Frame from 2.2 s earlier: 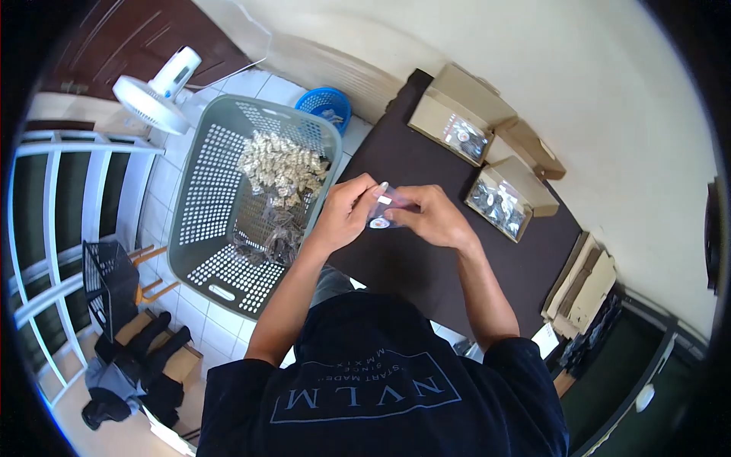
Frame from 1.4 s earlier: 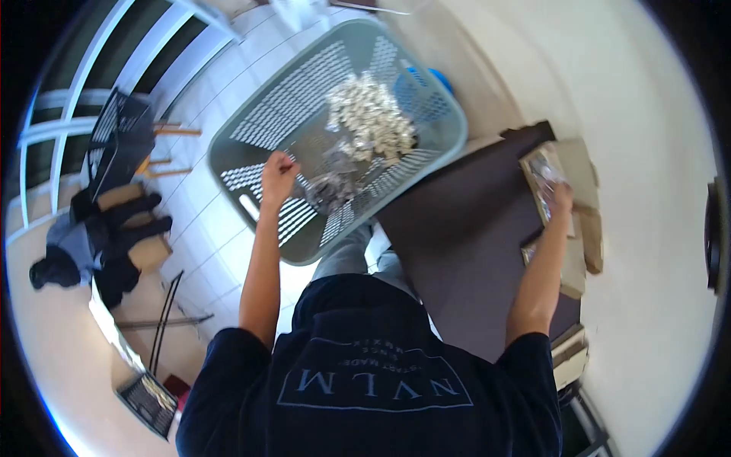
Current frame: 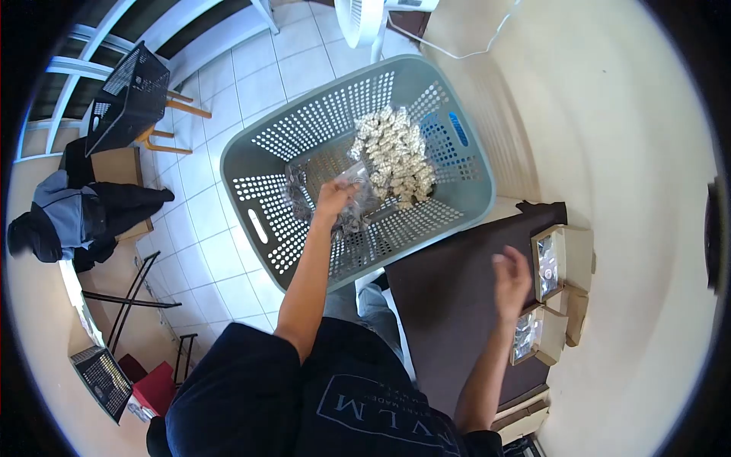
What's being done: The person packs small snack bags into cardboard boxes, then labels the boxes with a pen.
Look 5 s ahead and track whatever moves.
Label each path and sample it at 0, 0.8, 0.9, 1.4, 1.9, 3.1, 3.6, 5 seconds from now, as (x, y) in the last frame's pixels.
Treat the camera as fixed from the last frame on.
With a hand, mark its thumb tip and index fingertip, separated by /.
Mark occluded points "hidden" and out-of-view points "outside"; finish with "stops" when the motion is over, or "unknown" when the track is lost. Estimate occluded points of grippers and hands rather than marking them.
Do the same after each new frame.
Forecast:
small zip bag of dark snacks: (354, 185) (520, 389) (523, 401) (528, 454) outside outside outside outside
left hand: (357, 187)/(356, 186) (516, 383)/(524, 371) (527, 396)/(534, 388) (548, 452)/(546, 447) outside outside outside outside
right hand: (497, 260)/(506, 249) (481, 411)/(500, 411) (484, 426)/(498, 426) (544, 452)/(549, 447) outside outside outside outside

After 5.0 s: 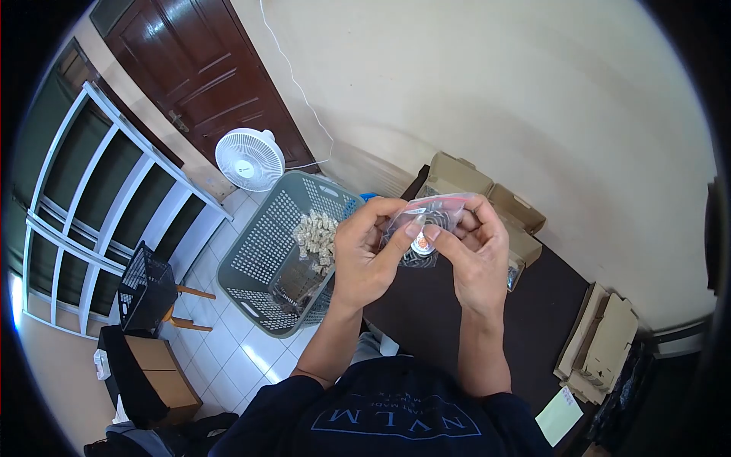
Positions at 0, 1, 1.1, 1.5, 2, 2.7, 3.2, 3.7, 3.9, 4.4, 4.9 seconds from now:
small zip bag of dark snacks: (420, 231) (419, 237) (421, 239) (418, 266) (399, 278) (366, 287) (343, 276) (420, 215) (454, 201) stops
left hand: (415, 225)/(411, 208) (407, 205)/(408, 198) (409, 207)/(412, 204) (420, 243)/(420, 247) (400, 254)/(398, 264) (360, 264)/(363, 275) (329, 256)/(334, 263) (346, 244)/(341, 232) (316, 261)/(316, 254) (287, 266)/(290, 264) (292, 291)/(292, 289)
right hand: (432, 230)/(444, 200) (428, 248)/(443, 230) (429, 251)/(443, 233) (433, 257)/(432, 249) (408, 262)/(410, 260) (374, 287)/(381, 288) (379, 302)/(383, 302) (424, 224)/(428, 222) (454, 203)/(460, 205) (455, 205)/(476, 195) (483, 228)/(490, 232)

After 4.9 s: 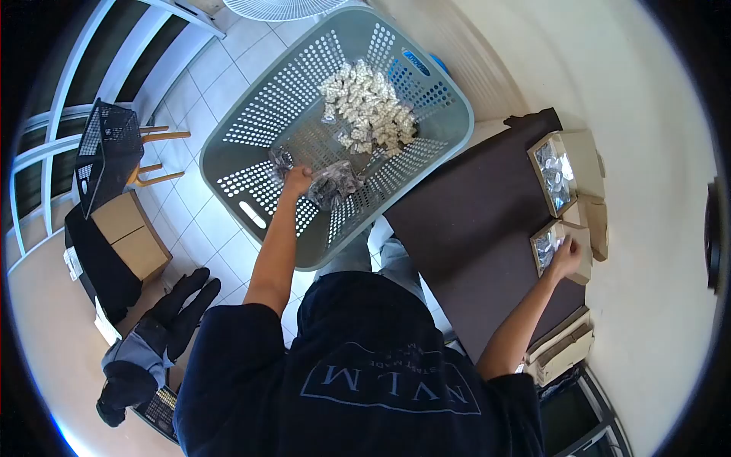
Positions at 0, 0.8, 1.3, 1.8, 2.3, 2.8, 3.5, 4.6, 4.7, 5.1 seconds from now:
open cardboard box of snack bags: (560, 251) (563, 260) (557, 287) (572, 286) (584, 281) stops
small zip bag of dark snacks: hidden (336, 179) (326, 180) (354, 184) (437, 239) (513, 301) (543, 365) (561, 354) (559, 355) (552, 357)
left hand: (309, 176)/(309, 170) (331, 170)/(324, 163) (327, 161)/(329, 165) (345, 173)/(340, 175) (429, 241)/(426, 233) (522, 288)/(521, 283) (583, 348)/(568, 369) (556, 357)/(563, 347) (554, 360)/(562, 349) (545, 369)/(561, 350)
right hand: (568, 234)/(569, 237) (556, 284)/(556, 286) (556, 304)/(554, 308) (566, 311)/(566, 308) (571, 311)/(572, 314) (564, 289)/(569, 288) (535, 369)/(543, 353) (555, 366)/(563, 359) (552, 364)/(560, 358) (549, 357)/(552, 358)

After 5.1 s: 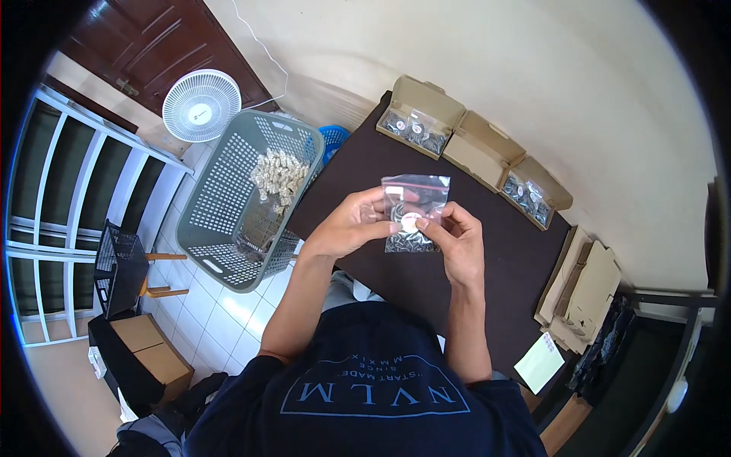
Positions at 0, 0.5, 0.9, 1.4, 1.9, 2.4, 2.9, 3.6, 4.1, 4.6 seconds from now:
small zip bag of dark snacks: (413, 214) (398, 218) (381, 236) (368, 229) (355, 213) (488, 158) (487, 167) (484, 164) (487, 170) (487, 170)
left hand: (404, 225)/(414, 198) (388, 190)/(391, 195) (380, 208)/(379, 215) (359, 201)/(360, 212) (332, 189)/(340, 195) (339, 219)/(337, 206) (316, 246)/(317, 239) (243, 224)/(245, 219) (248, 237)/(248, 237) (268, 247)/(271, 241)
right hand: (420, 221)/(428, 222) (415, 225)/(417, 217) (385, 219)/(389, 223) (378, 241)/(385, 242) (391, 237)/(392, 230) (494, 153)/(490, 154) (489, 161)/(492, 162) (483, 172)/(486, 170) (455, 200)/(456, 199) (397, 265)/(399, 268)

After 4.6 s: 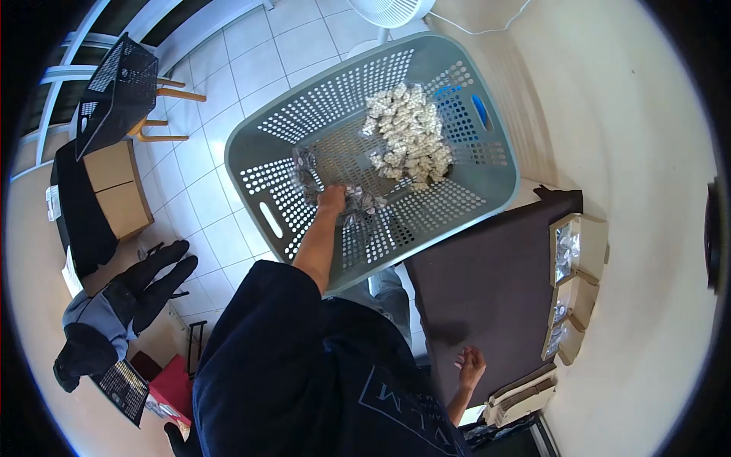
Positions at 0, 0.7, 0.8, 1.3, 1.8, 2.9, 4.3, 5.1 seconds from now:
small zip bag of dark snacks: (346, 200) (500, 336) (514, 393) outside outside outside (509, 429) (515, 408)
left hand: (340, 200)/(346, 192) (454, 307)/(469, 271) (473, 358)/(491, 327) (533, 425)/(543, 417) (541, 442)/(545, 436) (544, 431)/(550, 425) (519, 396)/(508, 395) (525, 380)/(517, 379)
right hand: (469, 348)/(467, 347) (504, 313)/(504, 295) (524, 350)/(522, 344) (543, 428)/(543, 424) (550, 443)/(550, 441) (548, 437)/(549, 434) (510, 409)/(509, 404) (516, 403)/(514, 402)

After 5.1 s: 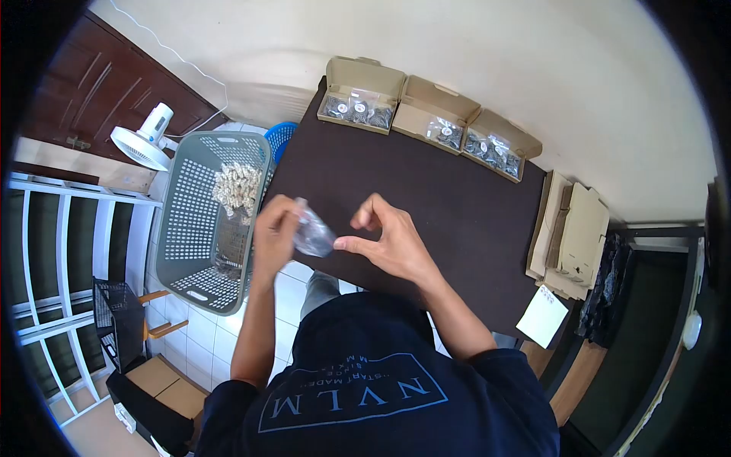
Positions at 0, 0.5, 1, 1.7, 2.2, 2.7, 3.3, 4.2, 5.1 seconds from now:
small zip bag of dark snacks: (311, 231) (414, 143) (415, 118) (404, 117) (413, 124) stops
small zip bag of dark snacks: hidden hidden hidden hidden hidden (216, 261) (214, 254) (239, 187) (278, 211)
left hand: (295, 202)/(297, 212) (265, 196)/(269, 198) (248, 248)/(253, 252) (252, 256)/(257, 258) (183, 268)/(186, 268) (226, 248)/(229, 250) (218, 248)/(220, 251) (223, 211)/(228, 204) (263, 195)/(276, 188)
right hand: (345, 230)/(370, 233) (426, 139)/(422, 141) (439, 118)/(446, 109) (413, 123)/(416, 121) (425, 110)/(429, 110) (350, 222)/(350, 226) (339, 229)/(343, 233) (251, 166)/(249, 166) (311, 226)/(309, 224)

